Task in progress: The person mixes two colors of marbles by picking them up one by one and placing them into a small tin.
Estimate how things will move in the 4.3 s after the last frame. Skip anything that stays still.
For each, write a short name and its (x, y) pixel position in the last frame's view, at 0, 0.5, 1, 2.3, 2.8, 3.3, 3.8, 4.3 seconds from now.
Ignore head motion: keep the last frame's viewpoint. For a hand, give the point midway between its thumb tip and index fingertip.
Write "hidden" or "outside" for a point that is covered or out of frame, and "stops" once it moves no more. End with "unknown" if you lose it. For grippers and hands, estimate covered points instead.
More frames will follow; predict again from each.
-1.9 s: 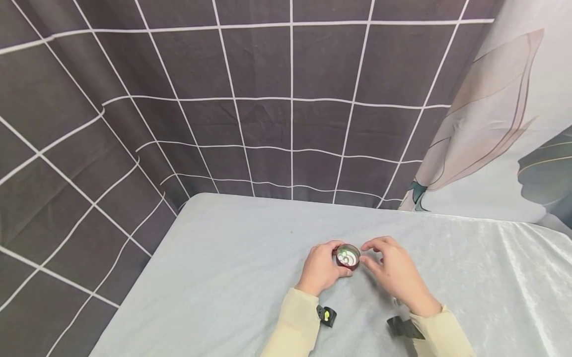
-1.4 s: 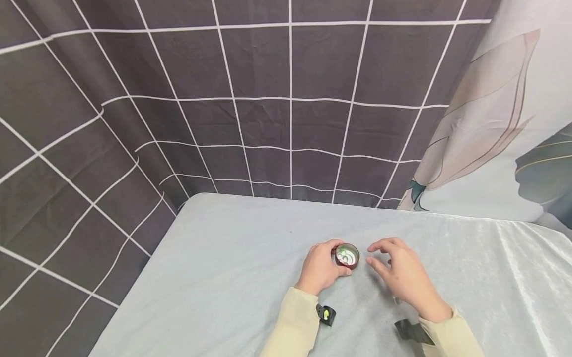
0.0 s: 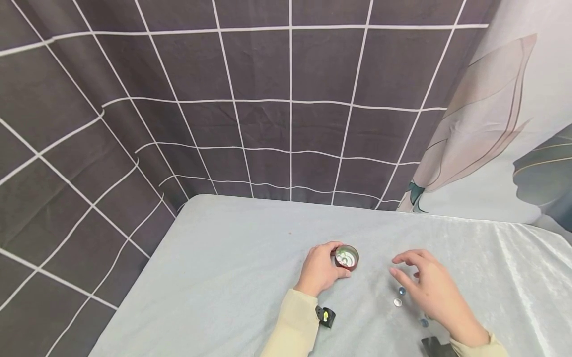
right hand: (397, 268) (405, 274) (411, 281) (428, 299) (431, 306) (434, 314) (434, 320) (433, 321)

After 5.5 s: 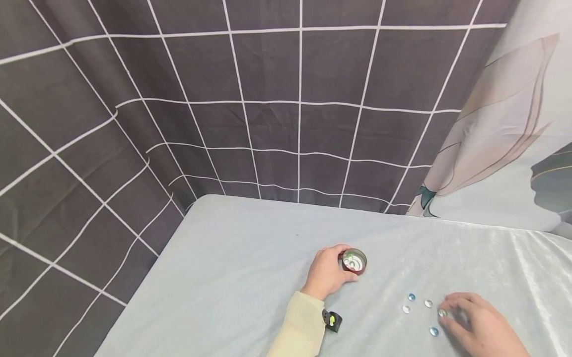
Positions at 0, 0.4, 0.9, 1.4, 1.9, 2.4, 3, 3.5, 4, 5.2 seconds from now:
clear greenish glass marble: (442, 313) (441, 305) (435, 296) (424, 288) (416, 280) (407, 275) (394, 269) (384, 265) (376, 262) (363, 262)
right hand: (445, 317) (447, 312) (441, 302) (429, 293) (420, 285) (410, 280) (397, 272) (388, 268) (380, 265) (367, 266)

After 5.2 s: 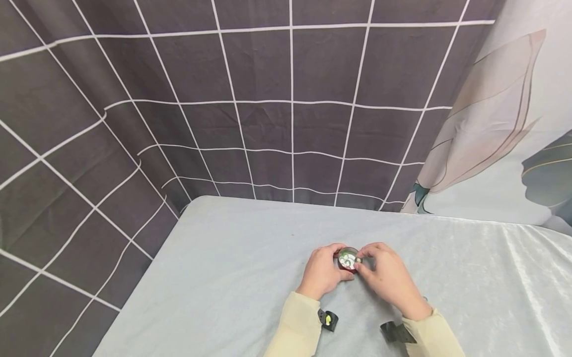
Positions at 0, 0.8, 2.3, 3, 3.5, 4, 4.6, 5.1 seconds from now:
right hand: (362, 264) (361, 264) (376, 266) (386, 271) (393, 273) (406, 279) (415, 286) (426, 298)

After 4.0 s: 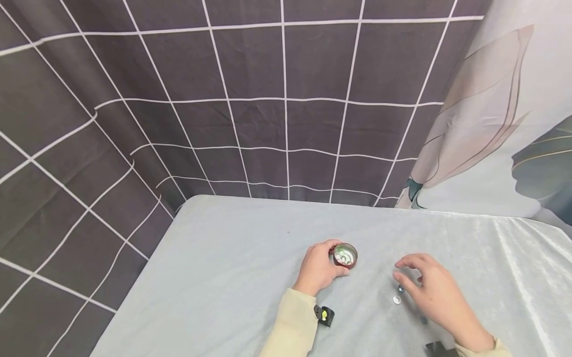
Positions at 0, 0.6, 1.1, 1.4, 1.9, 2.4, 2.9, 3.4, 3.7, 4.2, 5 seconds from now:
right hand: (400, 274) (409, 281) (420, 292) (423, 301) (425, 313) (429, 321) stops

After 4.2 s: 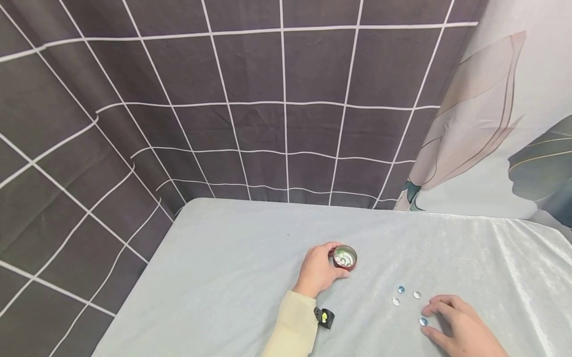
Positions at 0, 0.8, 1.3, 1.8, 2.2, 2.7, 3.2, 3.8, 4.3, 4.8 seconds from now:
blue glass marble: (424, 321) (424, 320) (424, 315) (421, 308) (418, 300) (414, 293) (407, 287) (402, 282) (397, 277) (389, 271)
right hand: (428, 327) (428, 327) (427, 321) (427, 315) (425, 309) (419, 301) (410, 295) (406, 288) (401, 283) (394, 276)

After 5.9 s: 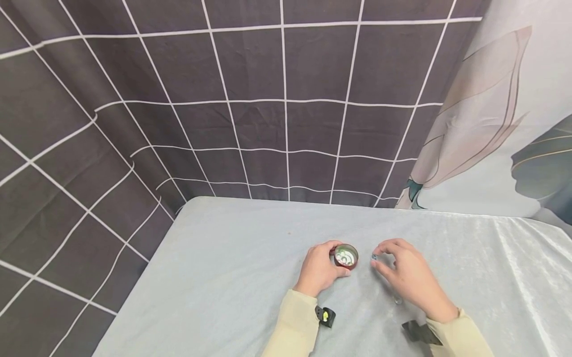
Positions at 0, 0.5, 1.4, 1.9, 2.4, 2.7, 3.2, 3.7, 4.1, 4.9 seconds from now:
blue glass marble: (374, 258) (368, 253) (356, 250) (353, 252) (354, 253) (353, 254) stops
right hand: (378, 261) (371, 257) (359, 254) (357, 254) (357, 256) (358, 257) (360, 256) (365, 255) (371, 255) (391, 258)

